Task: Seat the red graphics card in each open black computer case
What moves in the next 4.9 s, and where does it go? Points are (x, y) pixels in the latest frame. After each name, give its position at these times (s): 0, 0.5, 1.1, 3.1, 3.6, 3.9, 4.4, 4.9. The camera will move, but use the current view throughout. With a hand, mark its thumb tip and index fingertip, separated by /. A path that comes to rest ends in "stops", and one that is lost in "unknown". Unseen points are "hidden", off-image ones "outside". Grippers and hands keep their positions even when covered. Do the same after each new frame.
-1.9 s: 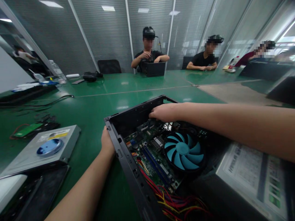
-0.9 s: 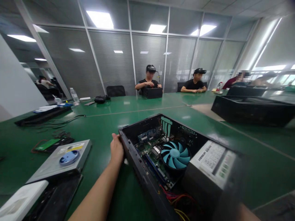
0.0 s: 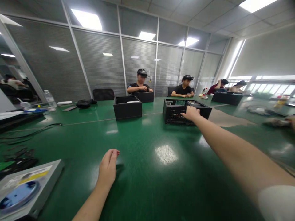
black computer case with dark fan and yellow-labelled power supply: (186, 112) (187, 112) (205, 131) hidden (189, 198) (186, 188) (142, 132) (130, 106)
red graphics card: hidden hidden (189, 114) (156, 145) (128, 99) stops
left hand: (116, 152)/(119, 154) (123, 151)/(124, 155) (120, 151)/(121, 153) unknown
right hand: (181, 113)/(188, 109) (194, 112)/(199, 107) (188, 129)/(196, 126) (168, 144)/(163, 141) (191, 162)/(183, 152) unknown

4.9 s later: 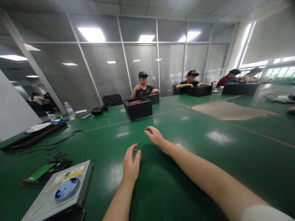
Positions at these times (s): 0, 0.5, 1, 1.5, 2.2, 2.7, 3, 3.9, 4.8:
left hand: (139, 152)/(138, 145) (119, 151)/(133, 144) (124, 152)/(138, 145) (145, 155)/(140, 151) (144, 156)/(141, 152) (144, 157)/(142, 154) (144, 158)/(142, 155) (144, 156)/(141, 153) (145, 155)/(142, 153)
right hand: (145, 133)/(145, 132) (201, 134)/(181, 143) (209, 129)/(187, 136) (194, 138)/(188, 142) (190, 155)/(192, 155) (190, 157)/(190, 158) (189, 157)/(188, 158) (190, 155)/(188, 154) (192, 153)/(195, 154)

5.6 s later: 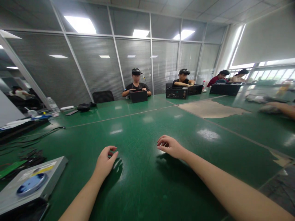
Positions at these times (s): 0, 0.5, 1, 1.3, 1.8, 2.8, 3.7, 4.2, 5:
black computer case with dark fan and yellow-labelled power supply: (139, 96) (139, 96) (168, 120) (169, 125) (179, 183) (179, 183) (179, 183) (150, 120) (139, 97)
red graphics card: hidden (147, 98) (147, 98) (147, 98) (147, 98) (150, 136) (143, 138) stops
left hand: (118, 152)/(117, 150) (117, 152)/(116, 150) (118, 152)/(118, 149) (116, 150)/(115, 148) (116, 151)/(115, 149) (119, 152)/(119, 150) (119, 152)/(118, 149) (115, 151)/(115, 149) (111, 152)/(111, 148)
right hand: (159, 148)/(158, 148) (159, 148)/(157, 144) (175, 114)/(177, 118) (171, 121)/(175, 127) (178, 163)/(170, 142) (156, 132)/(155, 134) unknown

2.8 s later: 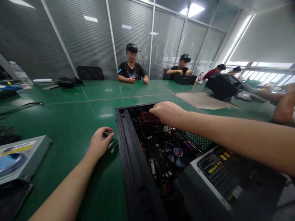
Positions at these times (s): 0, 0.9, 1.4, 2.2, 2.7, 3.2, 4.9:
black computer case with teal fan: (185, 79) (185, 79) (185, 79) (185, 79) (185, 79) (200, 103) (156, 160)
black computer case with dark fan and yellow-labelled power supply: (180, 166) (180, 166) (152, 114) (132, 77) stops
left hand: (113, 134)/(112, 132) (113, 134)/(111, 132) (109, 133)/(108, 131) (103, 133)/(103, 130) (108, 134)/(106, 131) (111, 133)/(109, 131) (84, 124)/(95, 125)

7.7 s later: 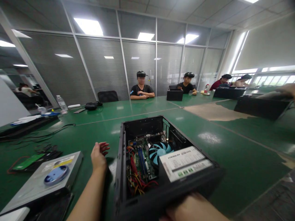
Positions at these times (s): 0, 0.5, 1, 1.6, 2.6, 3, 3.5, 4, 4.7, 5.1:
black computer case with teal fan: (161, 165) (168, 96) stops
left hand: (98, 144)/(106, 144) (110, 143)/(112, 144) (123, 146)/(121, 146) (127, 147)/(125, 146) (126, 148)/(125, 146) (126, 148)/(125, 146) (127, 148)/(126, 146) (127, 148)/(125, 146) (125, 148)/(124, 146) (125, 148)/(123, 146)
right hand: (158, 198)/(156, 198) (135, 144)/(130, 137) (170, 144)/(168, 139) (173, 140)/(171, 140) (171, 144)/(170, 144) (171, 145)/(169, 145) (171, 145)/(169, 142) stops

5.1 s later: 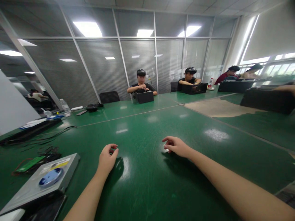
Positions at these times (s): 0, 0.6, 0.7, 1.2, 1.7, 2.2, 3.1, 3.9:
black computer case with teal fan: (144, 96) (144, 96) (144, 96) (144, 96) (173, 125) (173, 164) (188, 178) (188, 178)
right hand: (165, 147)/(163, 143) (165, 147)/(163, 145) (165, 147)/(162, 144) (179, 132)/(177, 122) (171, 120)/(175, 119) (187, 178)/(179, 157) unknown

